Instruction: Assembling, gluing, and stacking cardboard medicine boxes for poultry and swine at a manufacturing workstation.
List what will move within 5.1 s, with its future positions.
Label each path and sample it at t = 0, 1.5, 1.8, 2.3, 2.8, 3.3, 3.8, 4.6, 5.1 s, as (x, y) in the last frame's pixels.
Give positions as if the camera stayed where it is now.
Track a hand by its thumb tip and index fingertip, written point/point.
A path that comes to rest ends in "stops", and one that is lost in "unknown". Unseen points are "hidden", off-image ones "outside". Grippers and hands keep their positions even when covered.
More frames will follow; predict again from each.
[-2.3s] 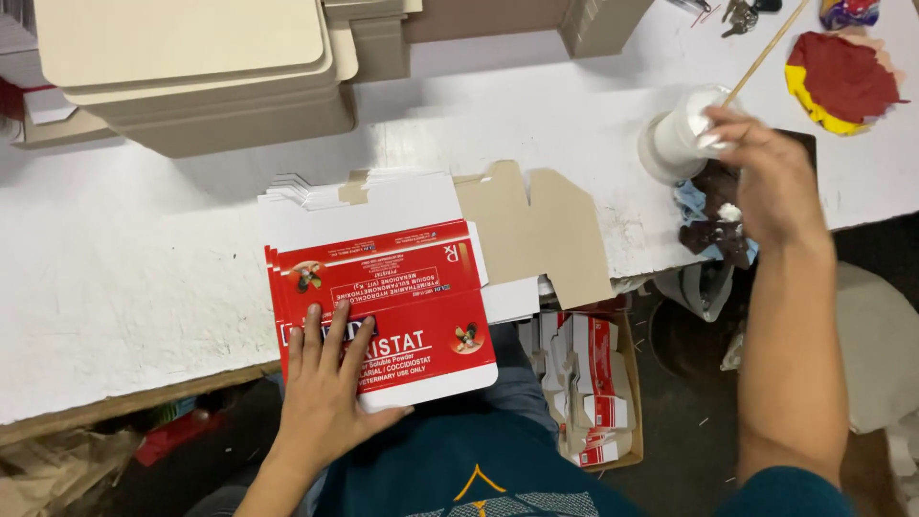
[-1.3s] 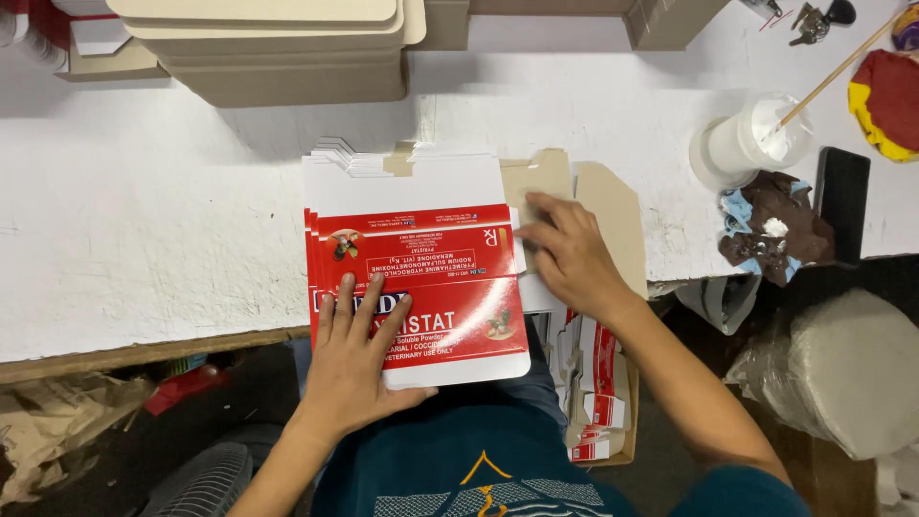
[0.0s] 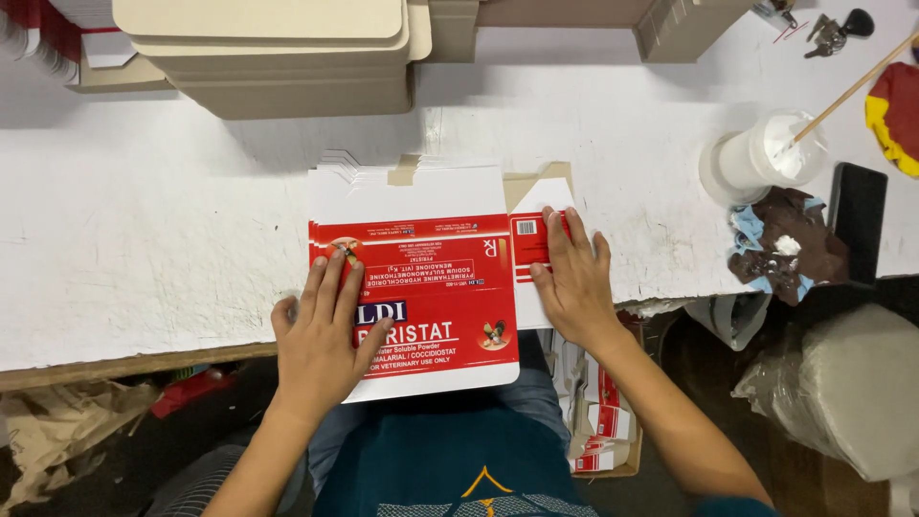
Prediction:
red and white Pyristat carton: hidden outside (482, 64) (433, 277) (436, 277) (429, 274) (437, 275) stops
left hand: (385, 322)/(353, 265) outside (388, 75)/outside (363, 302)/(340, 244) (367, 299)/(347, 245) (420, 407)/(401, 309) (426, 400)/(396, 308) stops
right hand: (534, 266)/(553, 211) (542, 269)/(559, 208) (537, 277)/(624, 218) (547, 292)/(564, 213) (551, 292)/(571, 218) (730, 183)/(779, 155) (725, 174)/(763, 152) (536, 248)/(520, 228) (535, 236)/(518, 225)

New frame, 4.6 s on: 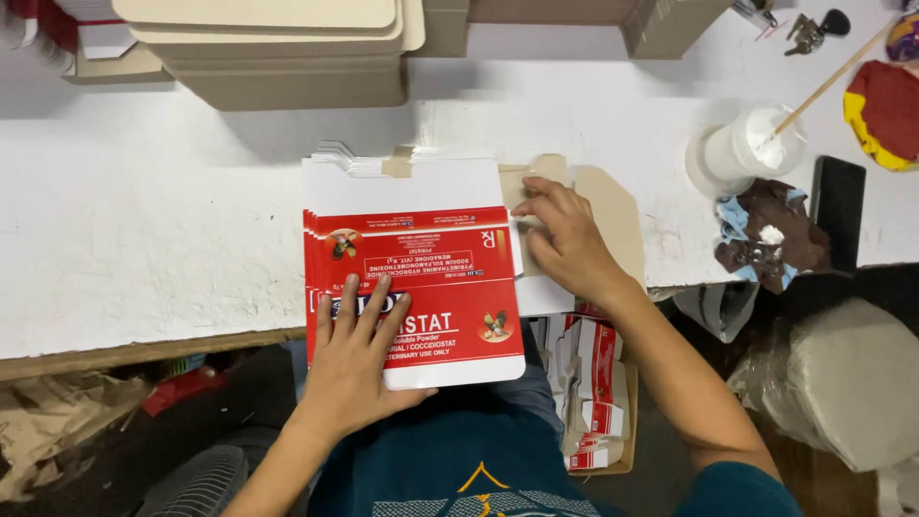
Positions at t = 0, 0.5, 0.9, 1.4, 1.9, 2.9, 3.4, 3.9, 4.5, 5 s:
red and white Pyristat carton: hidden hidden hidden hidden hidden hidden outside (435, 268) (435, 269) (434, 277)
left hand: (432, 388)/(400, 298) (433, 388)/(401, 299) (435, 388)/(398, 294) (391, 300)/(354, 247) (391, 301)/(356, 247) unknown
right hand: (534, 236)/(519, 217) (534, 224)/(517, 214) (578, 276)/(557, 256) (554, 252)/(565, 195) (531, 255)/(547, 201) (530, 255)/(547, 199) (535, 267)/(585, 199) (548, 290)/(558, 219) (548, 293)/(566, 216) (547, 264)/(532, 224)

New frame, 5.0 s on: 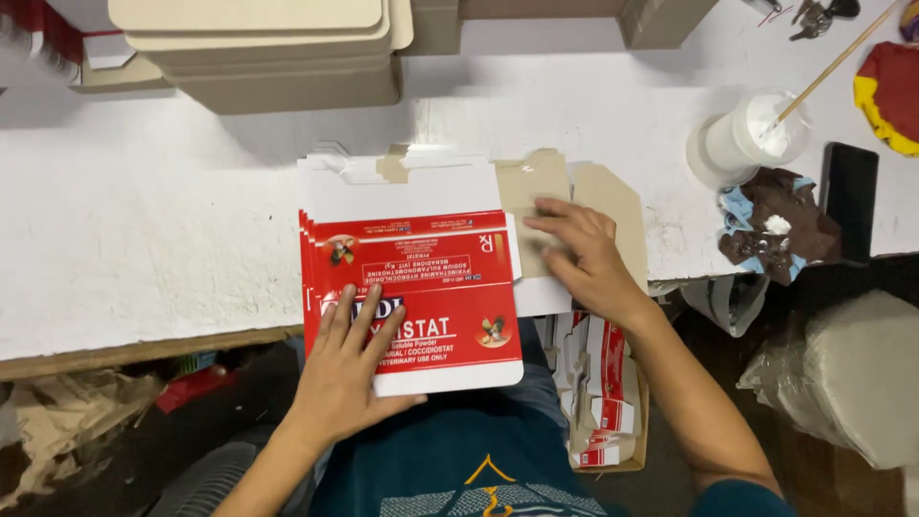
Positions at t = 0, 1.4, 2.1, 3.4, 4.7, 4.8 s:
red and white Pyristat carton: hidden hidden hidden outside (428, 271) (429, 270)
left hand: (422, 397)/(398, 308) (376, 305)/(343, 252) (376, 303)/(344, 248) outside (365, 308)/(340, 245) (367, 306)/(339, 238)
right hand: (549, 254)/(533, 215) (592, 262)/(590, 199) (521, 256)/(536, 204) (527, 258)/(547, 202) (544, 277)/(555, 203) (545, 277)/(555, 203)

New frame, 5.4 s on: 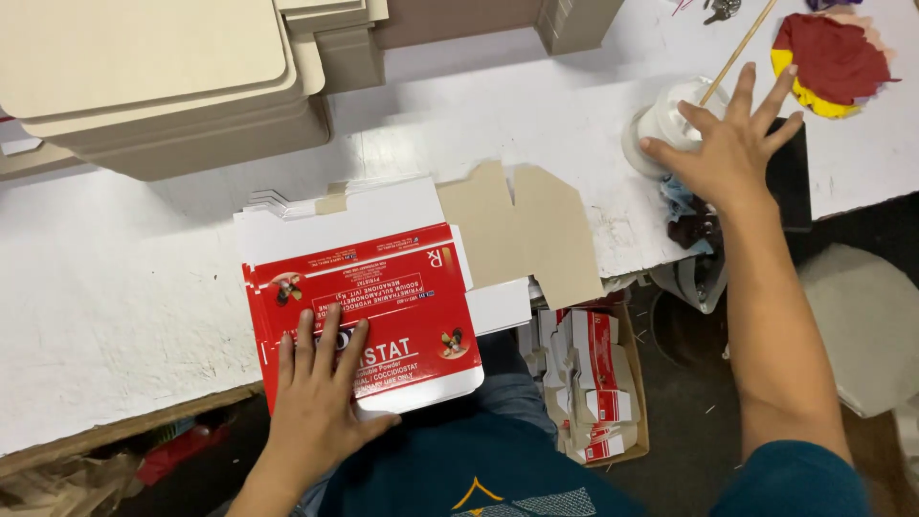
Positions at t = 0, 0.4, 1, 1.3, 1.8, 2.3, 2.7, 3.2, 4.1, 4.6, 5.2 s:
red and white Pyristat carton: hidden hidden hidden hidden hidden hidden hidden hidden hidden outside (389, 290)
left hand: (392, 425)/(362, 321) (392, 422)/(361, 323) (396, 413)/(355, 327) (395, 419)/(355, 334) (397, 418)/(357, 333) (397, 427)/(352, 330) (340, 339)/(299, 291) (343, 340)/(302, 291) (74, 44)/(3, 1) outside (315, 320)/(281, 259)
right hand: (647, 149)/(684, 117) (641, 136)/(675, 110) (592, 214)/(574, 198) (480, 247)/(460, 228) (479, 240)/(462, 230) (557, 235)/(550, 204) (510, 262)/(506, 193) (482, 261)/(491, 207) (480, 262)/(489, 205) (490, 264)/(495, 201) (492, 279)/(510, 201)

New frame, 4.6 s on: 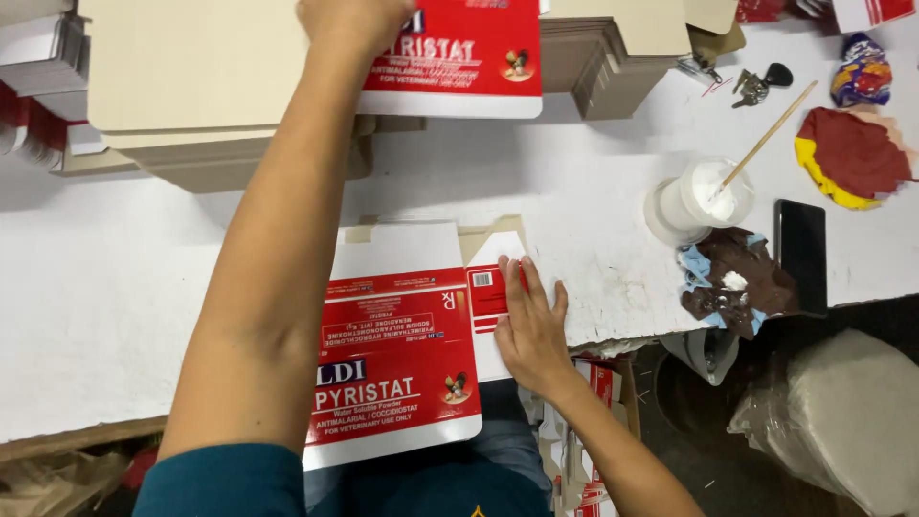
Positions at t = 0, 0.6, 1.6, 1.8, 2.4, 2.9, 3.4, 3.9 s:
red and white Pyristat carton: (459, 22) (399, 339) (387, 346) (393, 348) (395, 348) (393, 344) stops
left hand: (391, 8)/(374, 13) (324, 363)/(298, 299) (388, 472)/(361, 372) (386, 483)/(362, 390) (389, 480)/(363, 391) (389, 484)/(359, 387) (335, 383)/(299, 329) (335, 386)/(299, 333)
right hand: (501, 317)/(513, 259) (501, 335)/(528, 264) (509, 339)/(518, 266) (506, 328)/(489, 288) (502, 309)/(470, 290) (550, 357)/(518, 327) (505, 328)/(506, 276) (486, 326)/(496, 273)

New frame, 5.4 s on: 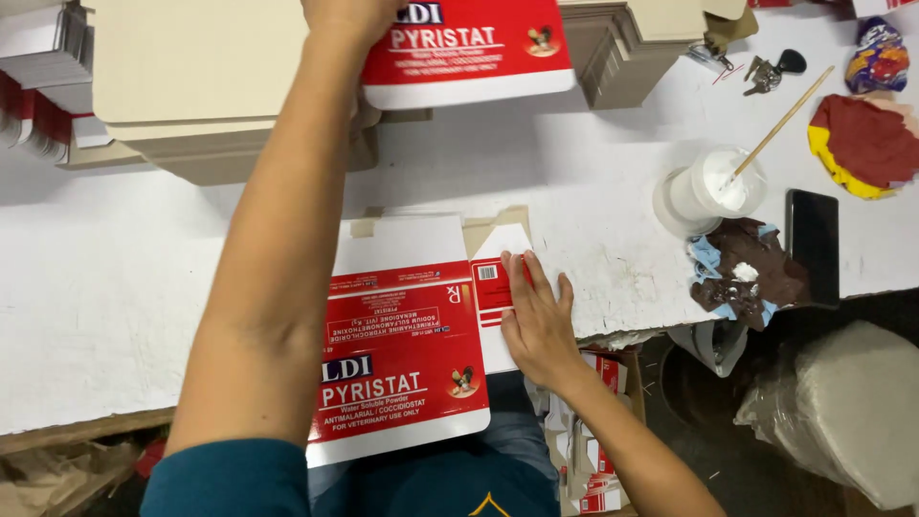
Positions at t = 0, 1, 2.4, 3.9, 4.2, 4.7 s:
red and white Pyristat carton: (481, 17) (404, 332) (406, 318) (398, 326) (393, 325) (396, 319)
left hand: (349, 28)/outside (331, 362)/(321, 316) (395, 446)/(368, 350) (396, 447)/(358, 350) (350, 366)/(314, 313) (349, 365)/(316, 310)
right hand: (505, 310)/(515, 253) (510, 338)/(513, 264) (706, 205)/(717, 185) (571, 306)/(558, 272) (595, 307)/(593, 239) (494, 307)/(506, 254)

